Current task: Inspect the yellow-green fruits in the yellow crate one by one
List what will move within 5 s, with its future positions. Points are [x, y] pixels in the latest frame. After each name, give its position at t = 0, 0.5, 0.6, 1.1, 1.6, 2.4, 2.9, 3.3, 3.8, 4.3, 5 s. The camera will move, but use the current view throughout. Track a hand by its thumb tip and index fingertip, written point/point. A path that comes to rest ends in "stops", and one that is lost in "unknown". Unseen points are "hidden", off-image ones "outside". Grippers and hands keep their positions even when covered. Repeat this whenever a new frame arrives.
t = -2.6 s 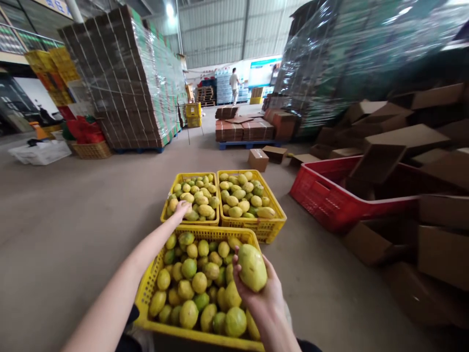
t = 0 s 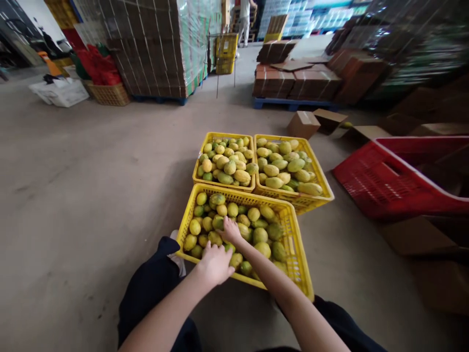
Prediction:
pale yellow-green lemon: [219, 223] [239, 216] [277, 220] [310, 264] [321, 273] [319, 272] [340, 279] [345, 277] [335, 269] [301, 262] [276, 250]
bumpy green lemon: hidden hidden hidden hidden hidden hidden hidden hidden [237, 240] [255, 221] [243, 234]
left hand: [234, 267]/[230, 251] [238, 275]/[234, 256] [242, 280]/[238, 259] [227, 271]/[222, 265] [223, 249]/[218, 244] [237, 266]/[241, 265] [237, 250]/[235, 245] unknown
right hand: [218, 230]/[224, 223] [237, 217]/[240, 210] [280, 214]/[271, 209] [320, 250]/[303, 242] [333, 257]/[318, 251] [334, 256]/[321, 253] [355, 261]/[338, 256] [363, 261]/[347, 258] [354, 255]/[342, 254] [313, 244]/[310, 245] [285, 230]/[270, 229]

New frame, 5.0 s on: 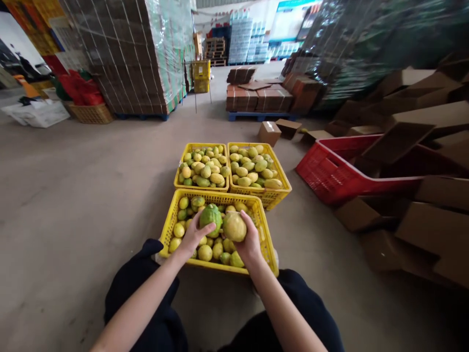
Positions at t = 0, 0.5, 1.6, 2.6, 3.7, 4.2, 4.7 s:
pale yellow-green lemon: [234, 227] [230, 226] [229, 222] hidden [197, 218] [197, 227] [196, 231]
bumpy green lemon: [210, 219] [196, 222] [197, 221] [204, 230] [232, 226] [231, 237] [230, 244]
left hand: [214, 222]/[211, 210] [189, 204]/[203, 208] [193, 205]/[199, 207] unknown
right hand: [238, 210]/[230, 212] [238, 213]/[227, 209] [236, 207]/[223, 212] [193, 237]/[203, 216] [241, 209]/[229, 208] [234, 218]/[227, 223] [234, 227]/[226, 233]

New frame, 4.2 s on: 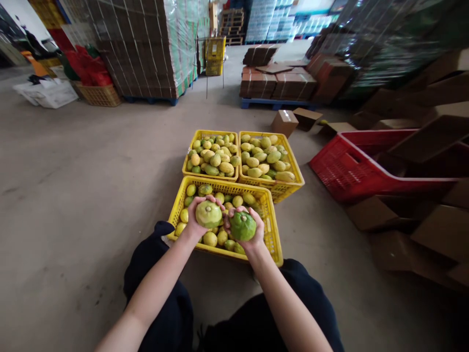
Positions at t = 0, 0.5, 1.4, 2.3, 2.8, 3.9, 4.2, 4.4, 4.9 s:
pale yellow-green lemon: [208, 214] [207, 218] [211, 203] [208, 202] [204, 205] [204, 234] [203, 235] [203, 237] [200, 241]
bumpy green lemon: [243, 226] [243, 233] [237, 208] [235, 209] [242, 213] [242, 236] [242, 236] [242, 237] [242, 243]
left hand: [206, 196]/[209, 202] [205, 201]/[209, 208] [203, 194]/[209, 193] [198, 193]/[209, 194] [197, 192]/[210, 188] [194, 203]/[204, 215] [194, 202]/[208, 211] [195, 203]/[211, 209] [198, 201]/[208, 215]
right hand: [247, 207]/[239, 212] [248, 216]/[238, 222] [247, 202]/[236, 199] [242, 201]/[239, 200] [252, 198]/[240, 197] [235, 214]/[237, 225] [234, 213]/[237, 225] [234, 214]/[237, 227] [234, 218]/[234, 235]

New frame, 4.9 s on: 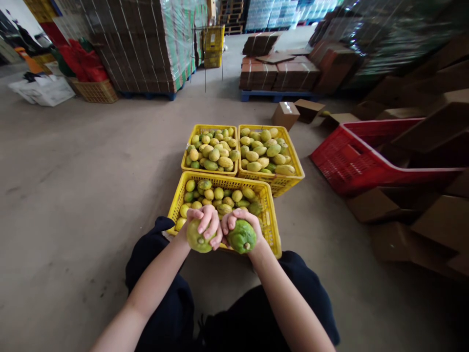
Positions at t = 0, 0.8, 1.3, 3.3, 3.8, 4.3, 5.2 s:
pale yellow-green lemon: [199, 236] [200, 233] [206, 213] [198, 216] [214, 216] [269, 164] [253, 155]
bumpy green lemon: [242, 237] [242, 235] [242, 214] [276, 162] stops
left hand: [197, 197]/[206, 210] [196, 199]/[197, 217] [201, 190]/[203, 201] [184, 198]/[186, 195] [211, 205]/[213, 205] [279, 155]/[278, 158] [198, 227]/[205, 226]
right hand: [231, 212]/[231, 228] [232, 211]/[231, 225] [241, 196]/[236, 202] [216, 155]/[213, 153] [250, 230]/[251, 225] [270, 237]/[267, 228] [247, 235]/[246, 226]

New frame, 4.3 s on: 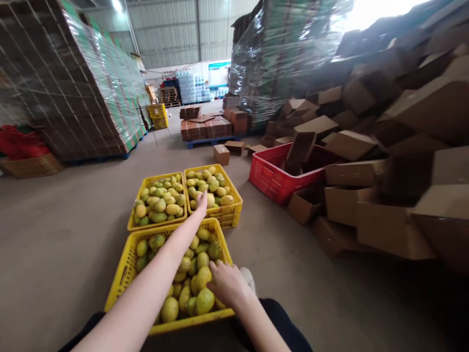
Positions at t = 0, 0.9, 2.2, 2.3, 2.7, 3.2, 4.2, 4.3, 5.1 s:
pale yellow-green lemon: [209, 199] [196, 195] stops
oblong yellow lemon: hidden [193, 281] [172, 259] [182, 256] [193, 258] [199, 250] [180, 248] [181, 251] [150, 298]
round yellow lemon: hidden hidden hidden hidden hidden [164, 278] [123, 274] [119, 285] [95, 331]
left hand: [207, 192]/[208, 195] [144, 305]/[154, 299] [151, 308]/[150, 307] [153, 304]/[150, 305] [166, 282]/[159, 280] [169, 279]/[165, 271] [111, 257]/[125, 249] [110, 260]/[121, 260] [72, 306]/[113, 301]
right hand: [211, 284]/[211, 272] [192, 291]/[194, 279] [170, 269]/[172, 253] [176, 265]/[180, 248] [190, 267]/[194, 249] [194, 258]/[198, 242] [170, 253]/[183, 236] [172, 255]/[183, 238] [157, 282]/[140, 281]

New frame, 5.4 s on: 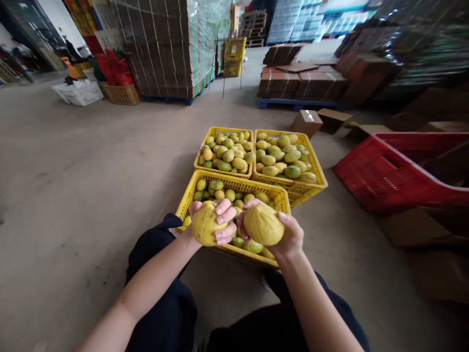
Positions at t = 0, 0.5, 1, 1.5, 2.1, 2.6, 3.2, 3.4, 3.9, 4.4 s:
oblong yellow lemon: [263, 224] [262, 221] [257, 204] [248, 206] [249, 215] [241, 201] [238, 204] [241, 209] [243, 208] [250, 221]
round yellow lemon: [208, 224] [211, 220] [216, 205] [211, 202] [214, 206] [206, 197] [189, 196] [192, 199] [211, 204] [217, 213]
left hand: [196, 191]/[215, 211] [203, 183]/[217, 203] [207, 191]/[214, 192] [202, 187]/[211, 185] [208, 187]/[214, 185] [198, 189]/[216, 189] [179, 182]/[195, 188] [187, 197]/[189, 187] [216, 214]/[210, 186] [223, 221]/[220, 194]
right hand: [278, 212]/[247, 208] [274, 207]/[247, 205] [267, 193]/[252, 193] [258, 193]/[245, 195] [257, 194]/[241, 198] [251, 196]/[241, 189] [244, 198]/[240, 196] [242, 208]/[240, 198] [251, 205]/[240, 199] [249, 230]/[246, 206]

